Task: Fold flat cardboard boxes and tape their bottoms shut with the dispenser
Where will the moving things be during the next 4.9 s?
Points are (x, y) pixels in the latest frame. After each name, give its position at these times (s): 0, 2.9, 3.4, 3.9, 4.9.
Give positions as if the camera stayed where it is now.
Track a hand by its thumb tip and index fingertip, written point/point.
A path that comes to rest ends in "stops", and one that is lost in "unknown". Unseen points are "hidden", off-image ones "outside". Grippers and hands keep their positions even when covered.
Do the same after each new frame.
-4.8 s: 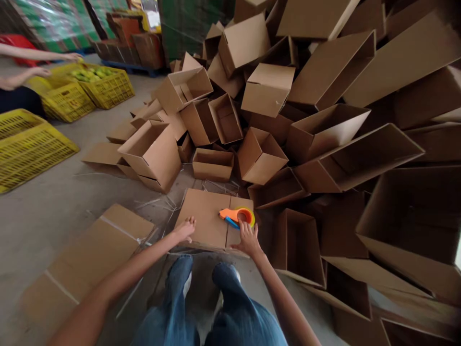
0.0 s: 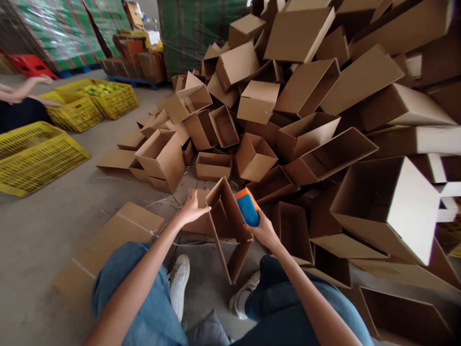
brown cardboard box: (225, 227) (208, 218) (211, 221) (209, 219) (215, 221)
left hand: (210, 207)/(197, 191) (167, 212)/(168, 193) (175, 216)/(180, 201) (173, 218)/(177, 203) (181, 219)/(181, 203)

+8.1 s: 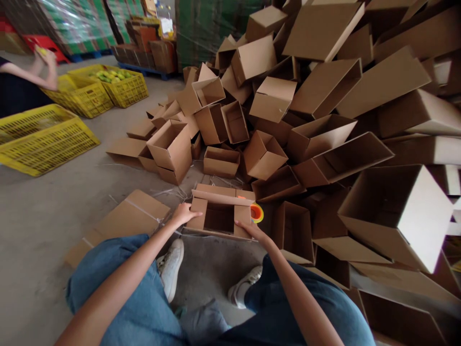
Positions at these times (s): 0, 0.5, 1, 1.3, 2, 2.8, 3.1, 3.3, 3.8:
right hand: (236, 221)/(238, 216) (236, 221)/(237, 216) (236, 220)/(237, 217) (235, 220)/(238, 217) (225, 231)/(236, 235) (222, 232)/(234, 231) (223, 230)/(235, 230) stops

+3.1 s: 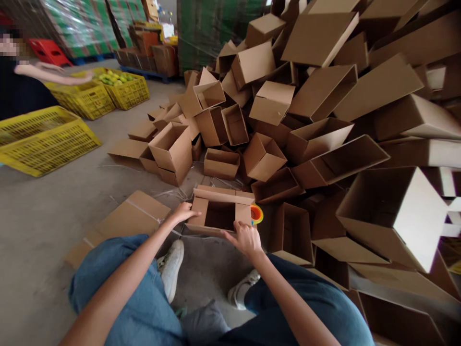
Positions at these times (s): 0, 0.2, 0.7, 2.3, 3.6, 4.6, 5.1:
right hand: (223, 230)/(235, 230) (223, 229)/(235, 231) (223, 228)/(235, 231) (224, 220)/(234, 225) (224, 219)/(233, 223) (224, 219)/(233, 222) (225, 216)/(230, 214)

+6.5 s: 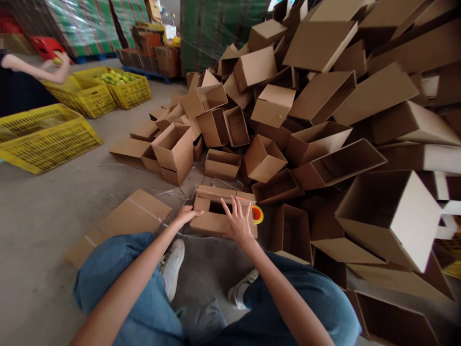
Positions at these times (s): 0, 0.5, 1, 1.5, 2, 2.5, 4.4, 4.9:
right hand: (224, 231)/(222, 200) (225, 231)/(222, 200) (226, 230)/(223, 203) (223, 219)/(222, 213) (226, 217)/(223, 214) (227, 218)/(226, 214) (245, 215)/(249, 214) (253, 220)/(248, 214)

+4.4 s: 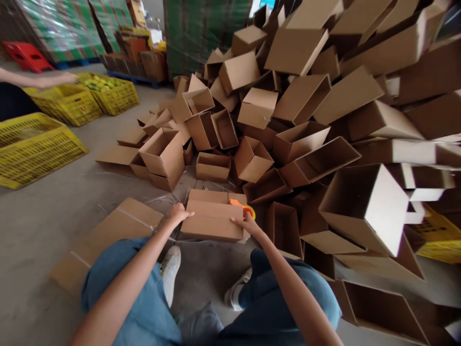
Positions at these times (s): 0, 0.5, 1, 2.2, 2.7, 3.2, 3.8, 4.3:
brown cardboard box: (213, 220) (215, 221) (217, 222) (224, 212) (222, 204) stops
blue and orange tape dispenser: (244, 210) (245, 214) (251, 216) (299, 212) (270, 239) (241, 239) (244, 240) (247, 240)
right hand: (236, 216)/(240, 214) (244, 220)/(239, 215) (247, 215)/(249, 217) (315, 205)/(307, 207) (285, 207)/(278, 213) (265, 225)/(260, 231) (270, 228)/(262, 236) (272, 228)/(264, 235)

